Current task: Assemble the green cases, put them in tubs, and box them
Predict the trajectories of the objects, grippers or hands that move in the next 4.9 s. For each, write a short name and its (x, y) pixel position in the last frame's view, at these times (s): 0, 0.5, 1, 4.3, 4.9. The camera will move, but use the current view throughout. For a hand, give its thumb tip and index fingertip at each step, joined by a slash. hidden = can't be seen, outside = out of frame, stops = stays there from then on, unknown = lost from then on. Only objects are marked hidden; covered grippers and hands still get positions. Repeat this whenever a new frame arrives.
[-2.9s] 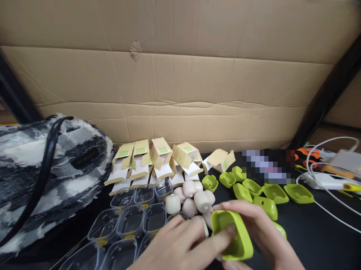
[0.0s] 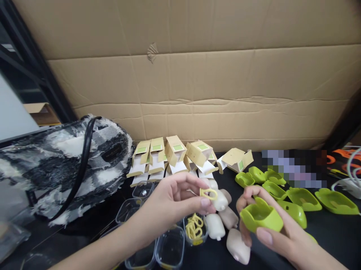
green case shell: (261, 218) (254, 203) (249, 192) (244, 246) (243, 230)
left hand: (213, 202)/(210, 192) (204, 200)/(216, 190) (205, 206)/(217, 195) (241, 261)/(246, 247) (231, 251)/(246, 229)

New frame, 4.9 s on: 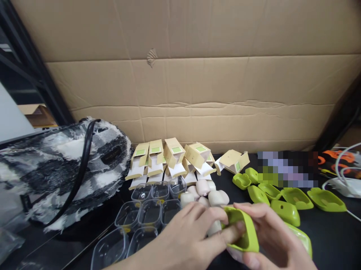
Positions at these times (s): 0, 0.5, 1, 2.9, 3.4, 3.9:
green case shell: (241, 229) (242, 205) (229, 181) (224, 183) stops
green case shell: (241, 181) (241, 181) hidden (249, 215) (242, 218) (236, 221)
left hand: (230, 250)/(245, 228) (233, 266)/(239, 211) (190, 217)/(195, 223) (191, 216)/(189, 223) (195, 212)/(200, 219) (200, 205)/(205, 210)

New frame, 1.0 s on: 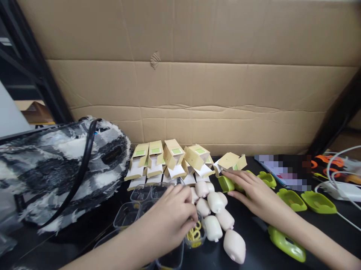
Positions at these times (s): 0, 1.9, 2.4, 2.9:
green case shell: hidden (248, 216) (241, 219) (235, 222)
left hand: (189, 218)/(195, 225) (190, 218)/(188, 225) (195, 214)/(200, 221) (200, 206)/(205, 211)
right hand: (228, 190)/(221, 174) (253, 227)/(258, 210) unknown

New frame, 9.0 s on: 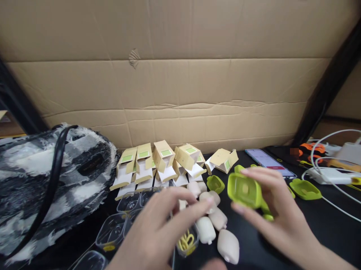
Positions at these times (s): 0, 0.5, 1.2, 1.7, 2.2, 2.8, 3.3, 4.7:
green case shell: (244, 191) (230, 177) (226, 182) (229, 185) stops
green case shell: (248, 192) (248, 192) (248, 192) (248, 192) (257, 174) (235, 209) (235, 218) (225, 250)
yellow plastic loop: hidden hidden hidden hidden hidden hidden (197, 220) (218, 245)
left hand: (208, 238)/(215, 206) (170, 205)/(177, 213) (181, 223)/(182, 239) (184, 234)/(180, 239) (179, 230)/(180, 239) (184, 222)/(184, 231) (189, 214)/(191, 211) (208, 240)/(217, 246)
right hand: (235, 201)/(238, 174) (223, 178)/(222, 169) (227, 187)/(220, 172) (248, 197)/(241, 182) (254, 183)/(254, 168) (234, 214)/(232, 194) (242, 217)/(225, 199) outside/(217, 228)

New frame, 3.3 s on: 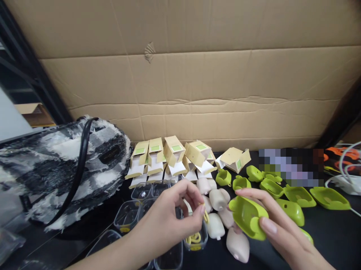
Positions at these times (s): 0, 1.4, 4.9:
green case shell: (248, 218) (235, 247) (251, 199)
yellow plastic loop: (205, 215) (226, 241) (262, 201)
left hand: (201, 208)/(203, 206) (219, 235)/(228, 242) (173, 213)/(190, 210)
right hand: (256, 218)/(238, 198) outside/(228, 225) (268, 171)/(274, 181)

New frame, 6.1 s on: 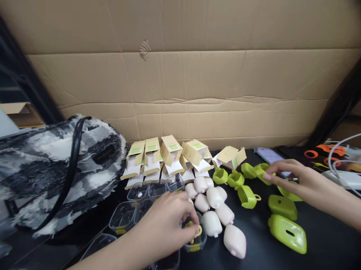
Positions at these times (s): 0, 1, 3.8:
green case shell: hidden (243, 213) (238, 224)
yellow plastic loop: (196, 229) (202, 201) (233, 220)
left hand: (194, 227)/(197, 231) (210, 211)/(208, 198) (219, 235)/(233, 224)
right hand: (261, 175)/(265, 179) (240, 228)/(236, 194) unknown

